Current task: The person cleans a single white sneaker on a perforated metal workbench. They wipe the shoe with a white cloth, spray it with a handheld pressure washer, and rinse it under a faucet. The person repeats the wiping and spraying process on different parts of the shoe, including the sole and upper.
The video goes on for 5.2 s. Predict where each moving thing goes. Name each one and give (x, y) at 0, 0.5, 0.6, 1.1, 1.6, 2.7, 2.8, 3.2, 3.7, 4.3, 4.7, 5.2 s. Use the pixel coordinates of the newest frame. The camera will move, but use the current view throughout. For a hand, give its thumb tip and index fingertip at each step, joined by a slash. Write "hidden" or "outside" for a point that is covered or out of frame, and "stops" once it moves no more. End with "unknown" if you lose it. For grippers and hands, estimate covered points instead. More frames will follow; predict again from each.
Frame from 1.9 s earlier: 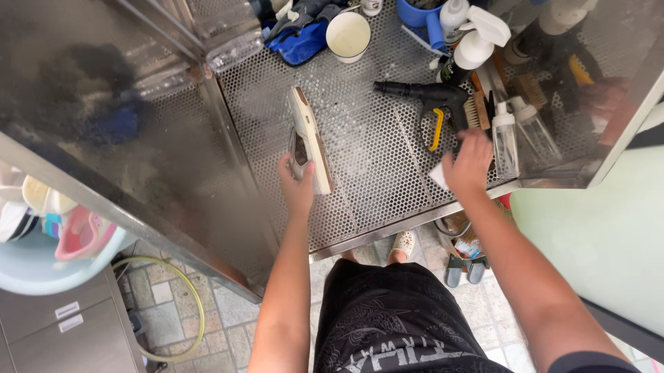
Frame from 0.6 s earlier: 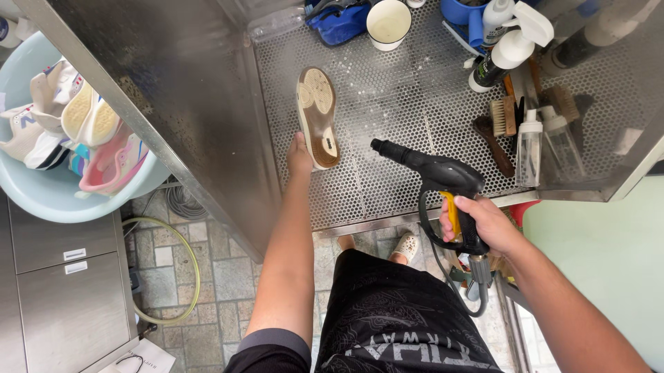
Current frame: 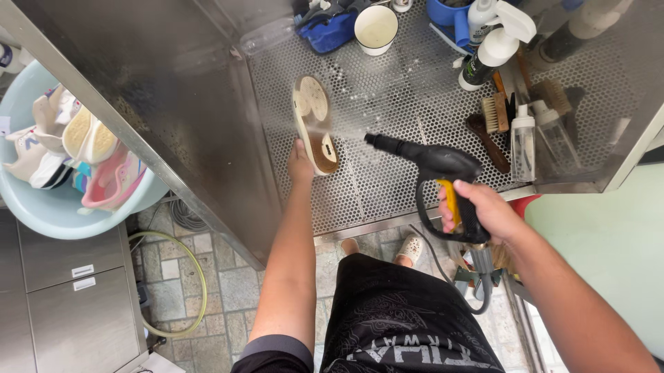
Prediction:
white and grey sneaker: (315, 124) (317, 126) (318, 124) (317, 126) (325, 122) (317, 113) stops
black pressure washer gun with yellow trigger: (443, 167) (433, 168) (430, 169) (431, 147) (467, 174) (450, 224) (445, 227) (435, 223) (431, 198) (425, 190) (421, 188) (413, 185)
left hand: (299, 140)/(302, 139) (301, 141)/(304, 138) (302, 141)/(303, 139) (303, 140)/(306, 139) (313, 138)/(303, 144) (324, 134)/(330, 131) (324, 131)/(333, 131) (325, 128)/(335, 122) (328, 127)/(337, 128) stops
right hand: (455, 183)/(441, 199) (444, 176)/(433, 195) (440, 180)/(430, 199) (440, 160)/(428, 179) (466, 201)/(455, 196) (443, 245)/(447, 256) (438, 247)/(444, 259) (431, 244)/(439, 256) (427, 218)/(437, 232) (417, 210)/(428, 224) (414, 208)/(427, 225) (407, 204)/(420, 221)

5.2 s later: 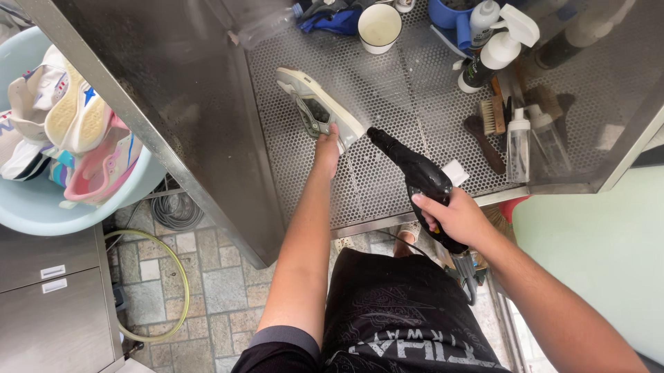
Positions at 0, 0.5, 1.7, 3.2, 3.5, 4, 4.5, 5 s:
black pressure washer gun with yellow trigger: (425, 177) (418, 172) (397, 143) (439, 199) (438, 187) (431, 158) (441, 179) (408, 154)
left hand: (332, 125)/(338, 126) (332, 125)/(339, 128) (332, 132)/(338, 139) (318, 121)/(333, 123) (317, 121)/(330, 123) (322, 132)/(318, 133) (309, 131)/(308, 127) (313, 132)/(307, 127)
right hand: (416, 197)/(428, 214) (409, 190)/(421, 208) (389, 166)/(402, 181) (433, 221)/(442, 230) (430, 211)/(441, 222) (424, 186)/(424, 181) (431, 203)/(441, 212) (401, 176)/(414, 187)

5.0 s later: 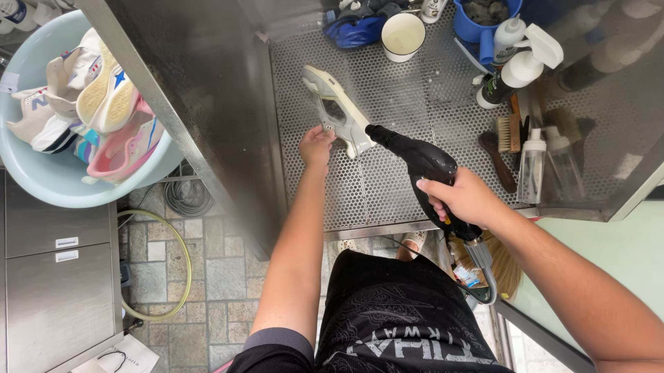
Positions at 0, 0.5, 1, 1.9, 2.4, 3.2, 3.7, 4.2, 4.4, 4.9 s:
white and grey sneaker: (338, 110) (340, 110) (341, 110) (327, 115) (333, 130) (332, 131) (329, 127) (328, 132) (327, 116) (324, 106)
black pressure washer gun with yellow trigger: (428, 164) (429, 146) (421, 153) (441, 140) (439, 165) (433, 141) (455, 142) (461, 159) (458, 161) (446, 168)
left hand: (332, 133)/(326, 127) (334, 133)/(326, 127) (334, 133)/(326, 126) (329, 138)/(312, 112) (333, 169)/(329, 149) (333, 168)/(330, 152) (326, 161)/(319, 146) (308, 144)/(301, 143) (313, 129)/(302, 132) (326, 132)/(319, 123)
right hand: (419, 184)/(431, 196) (421, 171)/(432, 181) (417, 176)/(430, 188) (434, 167)/(433, 174) (430, 185)/(439, 199) (421, 163)/(430, 173) (445, 173)/(444, 178) (450, 185)/(451, 183) (446, 185)/(447, 184) (439, 191)/(446, 196)

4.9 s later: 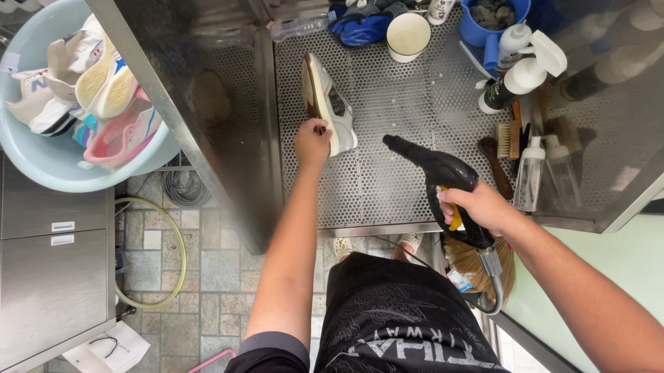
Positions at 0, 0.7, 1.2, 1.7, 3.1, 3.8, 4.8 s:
white and grey sneaker: (329, 106) (331, 110) (332, 109) (332, 106) (332, 111) (331, 110) (351, 164)
black pressure washer gun with yellow trigger: (448, 173) (428, 177) (422, 186) (415, 190) (420, 156) (434, 139) (481, 120)
left hand: (330, 132)/(323, 122) (331, 140)/(320, 121) (330, 138)/(322, 123) (322, 137)/(320, 123) (325, 135)/(318, 124) (323, 135)/(315, 123) (310, 146)/(315, 135)
right hand: (441, 196)/(447, 201) (423, 200)/(429, 203) (417, 207)/(424, 212) (412, 212)/(420, 216) (414, 181)/(419, 183) (424, 164)/(422, 169) (451, 194)/(455, 180)

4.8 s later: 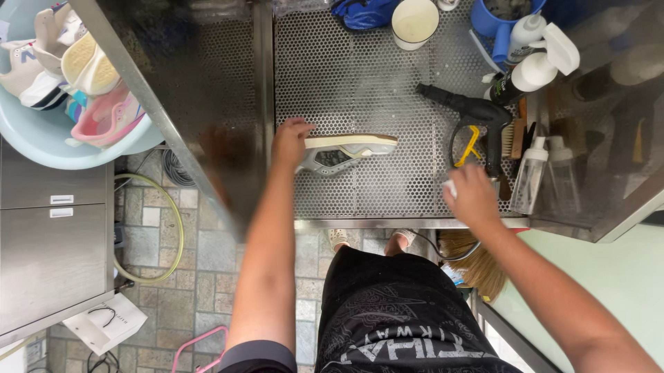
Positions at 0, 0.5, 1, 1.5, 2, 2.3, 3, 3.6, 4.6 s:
white and grey sneaker: (345, 151) (338, 149) (370, 151) (381, 157) (384, 158) (383, 160) (384, 159) (385, 164) (385, 132)
small white sponge: (449, 188) (435, 202) (399, 154) (399, 172) (396, 182) (403, 153) (396, 192) (395, 157) (402, 183)
left hand: (304, 130)/(309, 119) (322, 152)/(295, 154) (362, 145)/(363, 120) (384, 148)/(378, 121) (386, 150)/(380, 123) (386, 152)/(379, 125) (386, 149)/(380, 123) (387, 152)/(382, 126) (396, 121)/(378, 94)
right hand: (447, 189)/(452, 175) (435, 210)/(438, 195) (393, 154)/(395, 144) (389, 177)/(396, 169) (388, 185)/(395, 176) (396, 148)/(403, 145) (387, 190)/(393, 184) (391, 159)/(398, 157) (396, 185)/(401, 175)

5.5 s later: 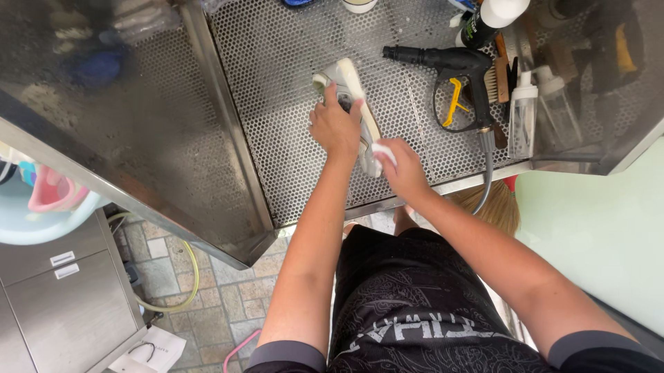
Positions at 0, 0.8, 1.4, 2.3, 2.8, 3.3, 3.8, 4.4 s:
white and grey sneaker: (354, 116) (349, 113) (366, 135) (363, 142) (323, 120) (318, 114) stops
small white sponge: (383, 154) (407, 135) (430, 152) (426, 158) (388, 137) (378, 143) (379, 139) (382, 154)
left hand: (362, 104)/(331, 87) (379, 158)/(379, 108) (397, 163)/(363, 113) (388, 175)/(365, 115) (368, 159)/(362, 115) (358, 162)/(356, 100) (358, 164)/(350, 106) (361, 164)/(350, 109)
right hand: (377, 154)/(380, 142) (408, 132)/(406, 120) (430, 151)/(419, 132) (424, 156)/(415, 135) (380, 143)/(374, 125) (372, 146)/(368, 134) (372, 142)/(371, 132) (375, 160)/(378, 148)

